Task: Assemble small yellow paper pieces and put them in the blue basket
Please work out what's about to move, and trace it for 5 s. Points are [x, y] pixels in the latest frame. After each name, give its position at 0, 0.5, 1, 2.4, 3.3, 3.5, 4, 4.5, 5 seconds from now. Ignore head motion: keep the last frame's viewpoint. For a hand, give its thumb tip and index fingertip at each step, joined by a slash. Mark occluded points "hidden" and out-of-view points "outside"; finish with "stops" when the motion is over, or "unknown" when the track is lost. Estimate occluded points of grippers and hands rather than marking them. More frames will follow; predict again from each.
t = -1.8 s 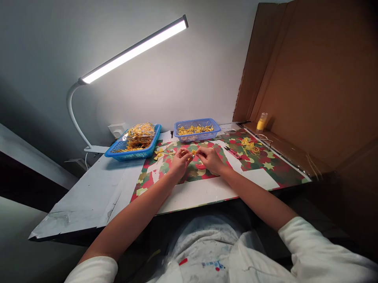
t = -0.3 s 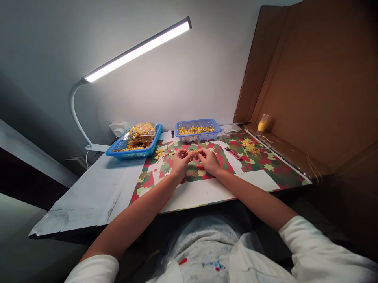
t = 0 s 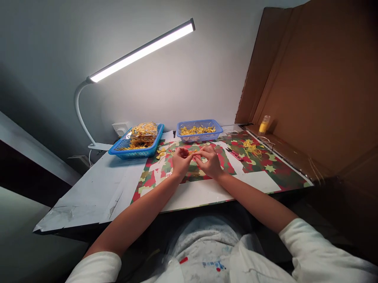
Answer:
left hand: [196, 153]/[187, 153] [199, 154]/[189, 154] [197, 154]/[187, 154] [194, 159]/[194, 159] [192, 164]/[191, 165] [191, 163]/[190, 166] [190, 160]/[190, 164] stops
right hand: [195, 155]/[193, 155] [197, 152]/[195, 155] [217, 134]/[216, 138] [215, 140]/[212, 140] [198, 158]/[198, 160] [197, 162]/[196, 164] [197, 162]/[196, 165] [197, 159]/[198, 163] [197, 159]/[198, 162]

